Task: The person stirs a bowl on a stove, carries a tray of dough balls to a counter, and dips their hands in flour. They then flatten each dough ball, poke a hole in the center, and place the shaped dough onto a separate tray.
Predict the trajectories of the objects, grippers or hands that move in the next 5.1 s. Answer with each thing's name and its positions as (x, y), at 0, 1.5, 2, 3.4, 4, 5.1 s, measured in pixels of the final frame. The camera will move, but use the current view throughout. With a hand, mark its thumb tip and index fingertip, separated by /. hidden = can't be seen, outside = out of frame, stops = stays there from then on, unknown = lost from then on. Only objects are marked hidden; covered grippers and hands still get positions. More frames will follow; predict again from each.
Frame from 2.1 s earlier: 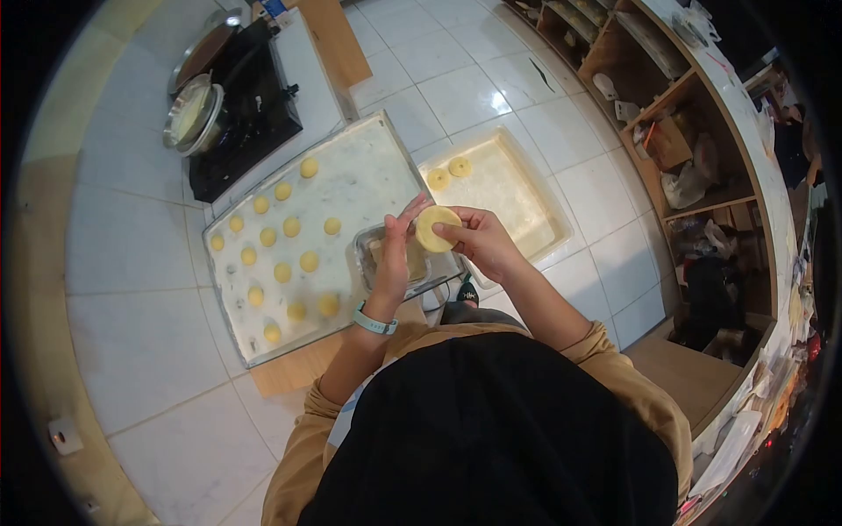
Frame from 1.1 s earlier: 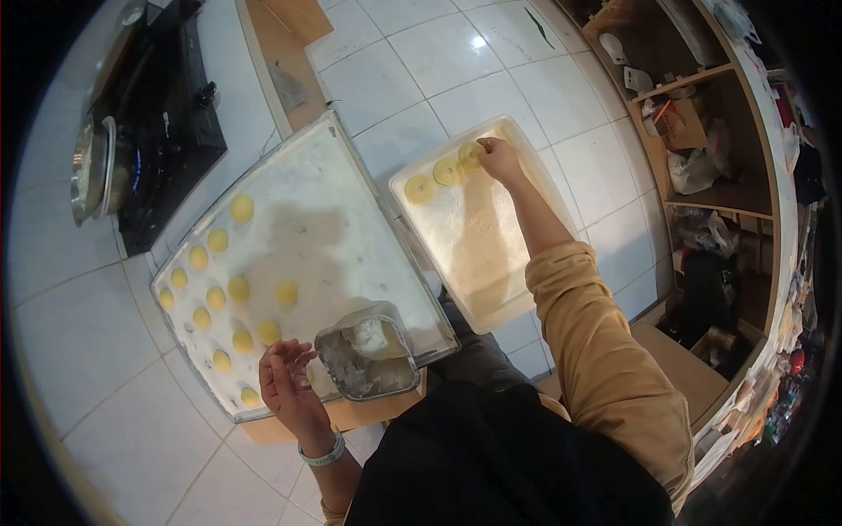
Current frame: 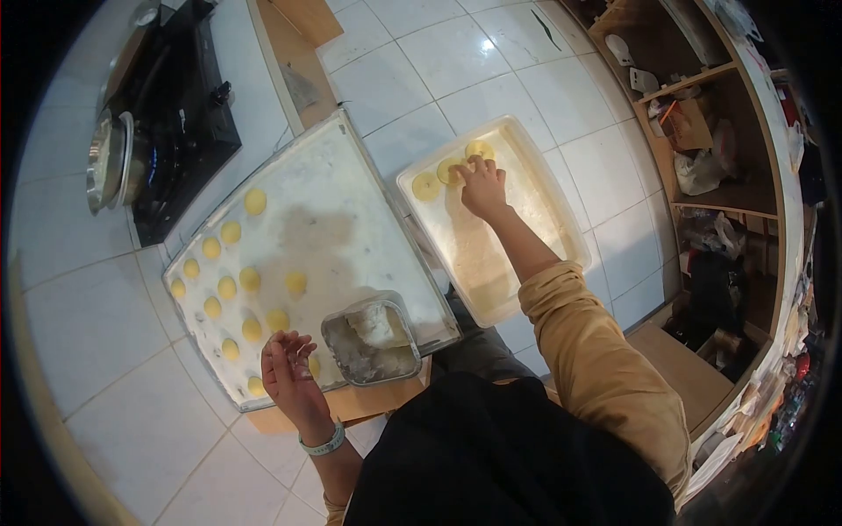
yellow dough piece: (178, 289) (178, 289) (178, 289) (176, 293) (185, 283) (240, 417)
right hand: (471, 188)/(454, 167) (383, 352)/(381, 342) (213, 374)/(194, 349) (180, 286)/(174, 288) (189, 290)/(182, 276) (267, 452)/(240, 438)

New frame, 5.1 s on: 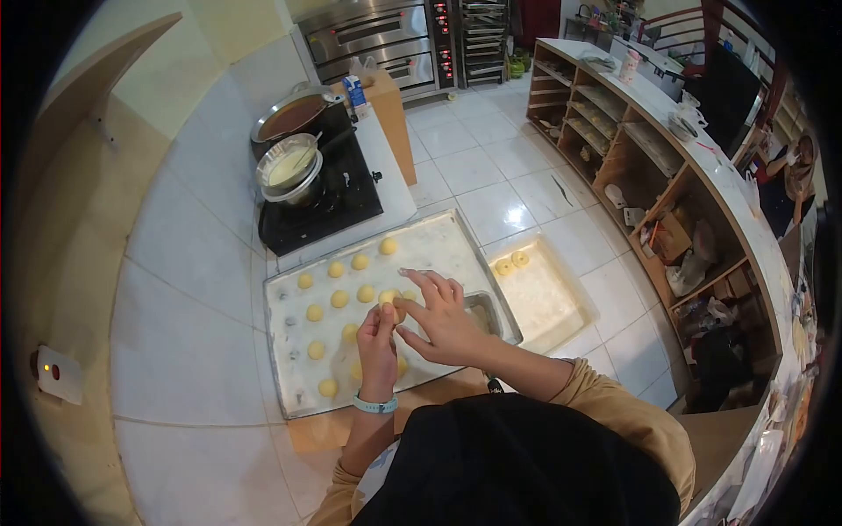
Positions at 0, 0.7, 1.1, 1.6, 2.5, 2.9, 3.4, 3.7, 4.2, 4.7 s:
yellow dough piece: (391, 305) (413, 296) (416, 292) (424, 297) (431, 302) (431, 310) (436, 312) (438, 306) (440, 303) (446, 300)
left hand: (384, 306)/(392, 302) (406, 294)/(399, 278) (403, 289)/(403, 278) (406, 284)/(412, 279) (418, 290)/(425, 290) (421, 293)/(426, 295) (428, 296)/(431, 296) (425, 298)/(429, 291) (427, 295)/(431, 289) (434, 291)/(433, 284)
right hand: (407, 328)/(399, 302) (420, 294)/(412, 279) (429, 280)/(419, 268) (433, 287)/(423, 275) (436, 289)/(427, 276) (435, 300)/(425, 289) (438, 303)/(428, 288) (439, 299)/(432, 283) (446, 294)/(436, 279) (458, 296)/(444, 282)

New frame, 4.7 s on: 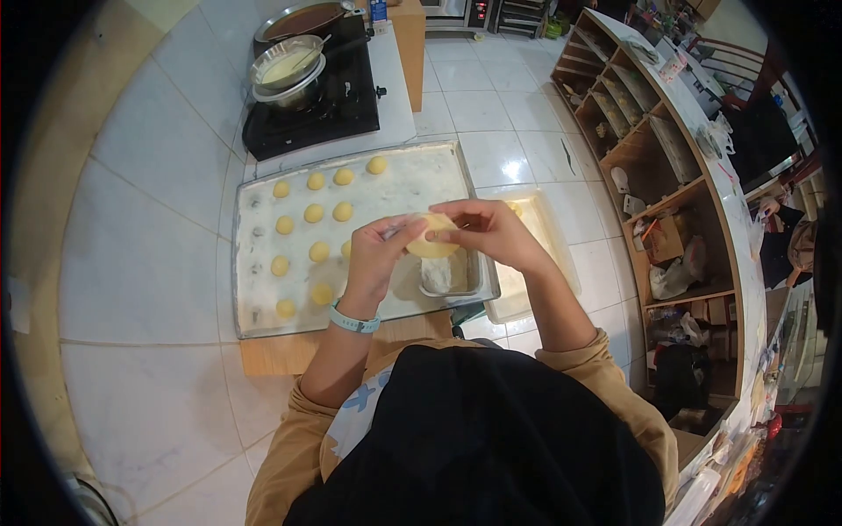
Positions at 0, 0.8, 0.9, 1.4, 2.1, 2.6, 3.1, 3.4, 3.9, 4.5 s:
yellow dough piece: (432, 235) (436, 234) (437, 245) (434, 231) (445, 242) (472, 237) (545, 219) (525, 209) stops
left hand: (421, 222)/(421, 214) (431, 223)/(429, 218) (436, 232)/(434, 225) (427, 214)/(430, 211) (436, 219)/(439, 219) (484, 264)/(471, 203) (430, 219)/(421, 207) (408, 231)/(401, 228) (404, 228)/(400, 226) (395, 228)/(393, 228)
right hand: (447, 233)/(434, 214) (444, 231)/(428, 204) (443, 238)/(425, 215) (448, 224)/(437, 206) (447, 236)/(437, 221) (478, 231)/(468, 220) (547, 215)/(544, 211) (530, 207)/(530, 203) (532, 216)/(533, 210) (530, 201)/(531, 198)

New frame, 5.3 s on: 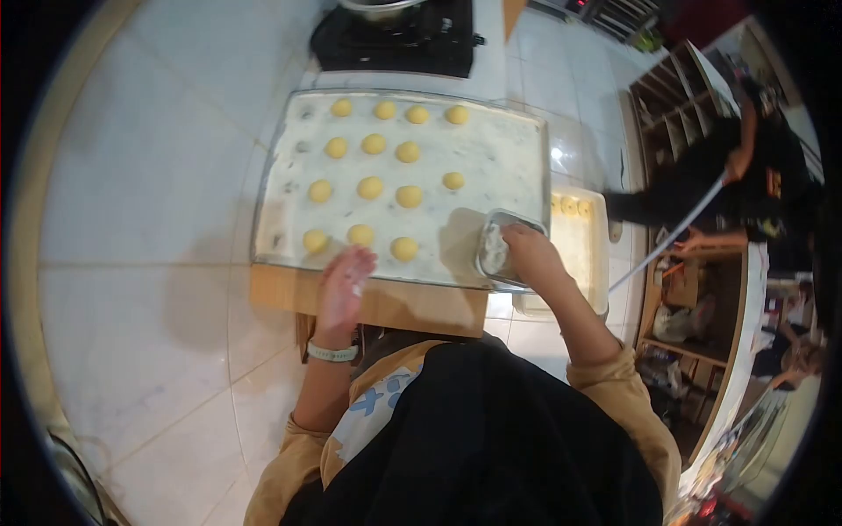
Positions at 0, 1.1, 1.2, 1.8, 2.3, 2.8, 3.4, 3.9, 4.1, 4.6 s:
yellow dough piece: (316, 242) (311, 244) (314, 242) (317, 243) (320, 254) (378, 240) (388, 204) (390, 203) (389, 217) (396, 229)
left hand: (345, 252)/(359, 246) (243, 310)/(262, 294) (244, 311)/(262, 294) (249, 310)/(265, 294) (314, 259)/(331, 253) (376, 232)/(387, 229) (371, 204)/(371, 182) (372, 196)/(378, 180) (377, 201)/(384, 188) (386, 212)/(397, 203)
right hand: (507, 243)/(504, 234) (315, 256)/(305, 228) (327, 239)/(314, 225) (328, 244)/(320, 240) (328, 268)/(331, 247) (390, 276)/(394, 244) (395, 212)/(396, 187) (404, 203)/(400, 184) (400, 212)/(396, 190) (399, 216)/(397, 197)

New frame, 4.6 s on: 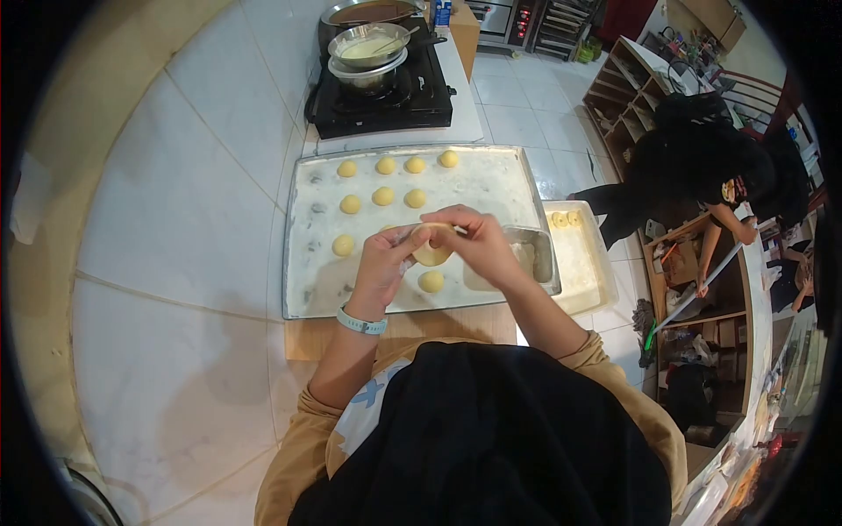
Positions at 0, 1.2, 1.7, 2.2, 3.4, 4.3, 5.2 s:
yellow dough piece: (432, 245) (432, 251) (436, 258) (436, 269) (586, 238) (532, 242) (554, 232)
left hand: (423, 230)/(427, 225) (422, 232)/(426, 231) (426, 239)/(430, 237) (427, 256)/(430, 254) (524, 221)/(523, 215) (472, 256)/(475, 252) (414, 266)/(420, 258)
right hand: (435, 230)/(429, 217) (441, 247)/(432, 231) (444, 245)/(434, 228) (446, 257)/(439, 240) (589, 234)/(582, 232) (543, 246)/(542, 233) (510, 265)/(512, 264)

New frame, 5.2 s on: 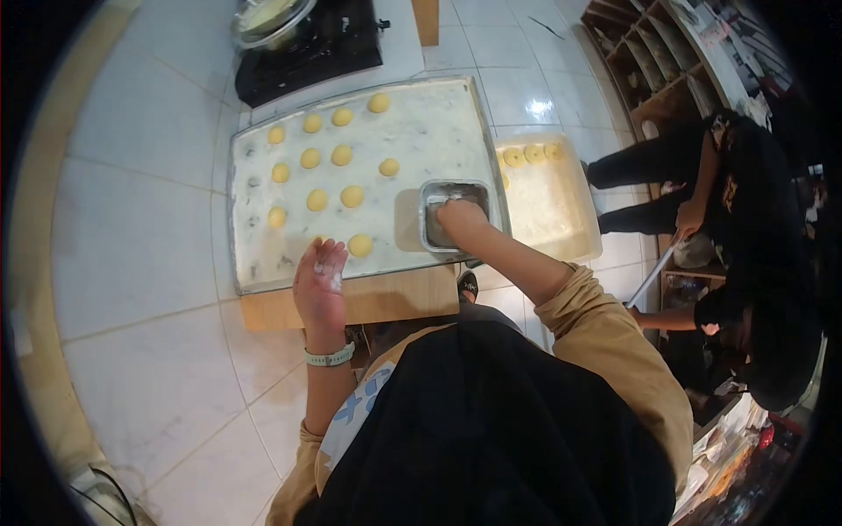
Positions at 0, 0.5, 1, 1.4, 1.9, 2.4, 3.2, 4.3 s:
yellow dough piece: (276, 218) (276, 218) (275, 219) (276, 217) (277, 217) (278, 219) (273, 251) (307, 262)
left hand: (308, 251)/(319, 238) (293, 252)/(325, 244) (233, 302)/(252, 281) (235, 298)/(250, 280) (241, 295)/(255, 279) (248, 280)/(263, 267) (255, 257)/(270, 251) (286, 268)/(291, 250)
right hand: (447, 222)/(451, 220) (332, 267)/(322, 246) (268, 246)/(263, 215) (271, 244)/(263, 213) (282, 212)/(274, 212) (277, 227)/(274, 218) (276, 273)/(264, 255) (293, 268)/(286, 253)

